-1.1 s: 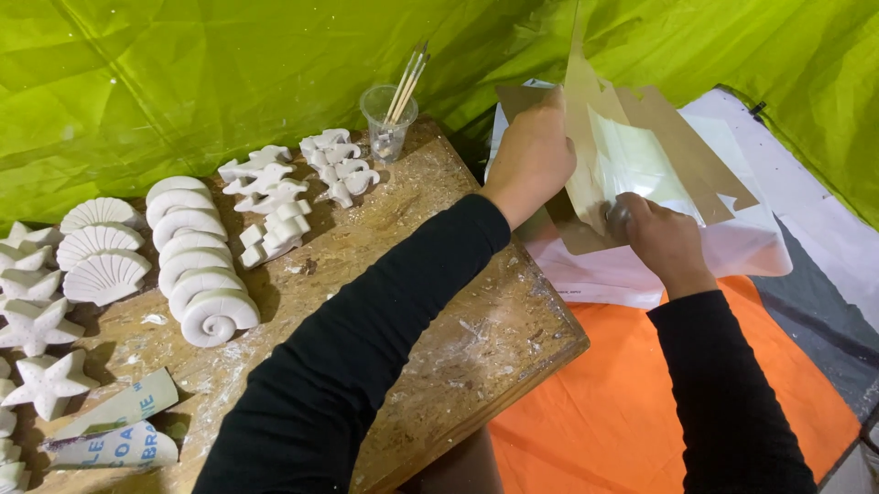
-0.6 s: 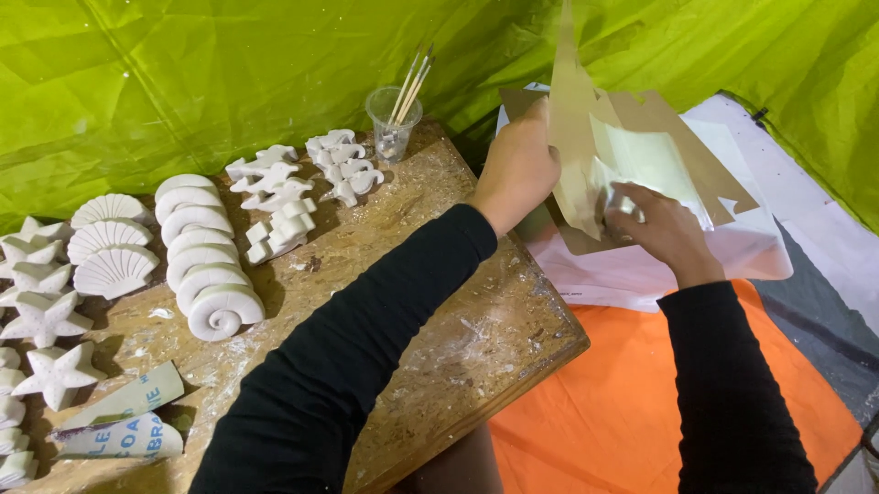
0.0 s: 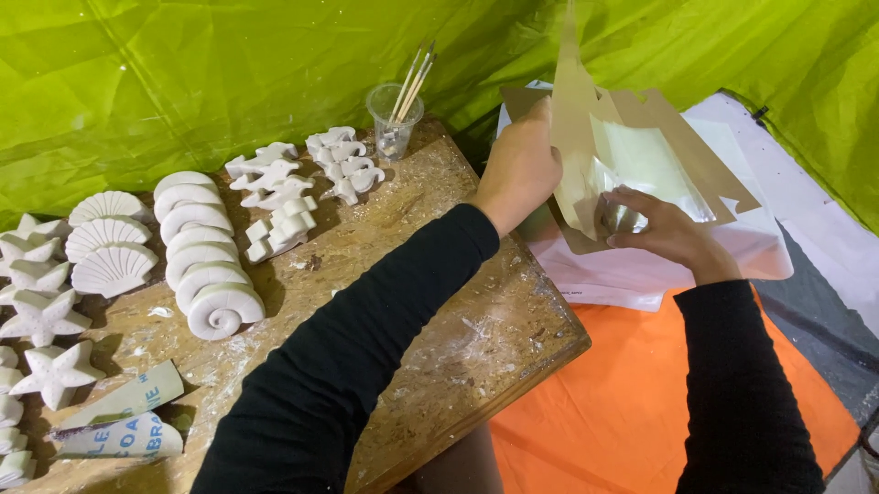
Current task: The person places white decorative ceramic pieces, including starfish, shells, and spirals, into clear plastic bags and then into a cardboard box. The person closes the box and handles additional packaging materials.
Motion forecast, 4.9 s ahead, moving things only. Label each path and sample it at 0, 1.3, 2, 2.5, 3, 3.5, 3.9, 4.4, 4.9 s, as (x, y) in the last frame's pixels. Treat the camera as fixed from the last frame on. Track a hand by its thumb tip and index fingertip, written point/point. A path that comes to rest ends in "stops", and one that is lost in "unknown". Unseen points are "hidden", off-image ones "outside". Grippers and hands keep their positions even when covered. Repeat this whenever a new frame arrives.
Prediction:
flat brown cardboard box blank: (577, 137) (566, 138) (571, 134) (585, 130) (582, 126) (589, 131) (575, 149) (493, 239) (480, 355)
stack of clear plastic bags: (648, 170) (633, 162) (636, 162) (646, 161) (659, 156) (673, 157) (676, 160) (677, 206) (677, 206)
left hand: (542, 150)/(551, 102) (539, 145)/(539, 103) (540, 145)/(550, 100) (553, 137)/(554, 82) (545, 138)/(548, 88) (540, 135)/(545, 76) (503, 143)/(530, 65) (301, 301)/(313, 205) outside/(364, 473)
right hand: (611, 242)/(604, 194) (601, 244)/(597, 193) (606, 219)/(598, 194) (624, 203)/(615, 192) (626, 201)/(620, 192) (672, 219)/(659, 218) (660, 204)/(642, 193) (661, 250)/(666, 246) (613, 322)/(607, 267)

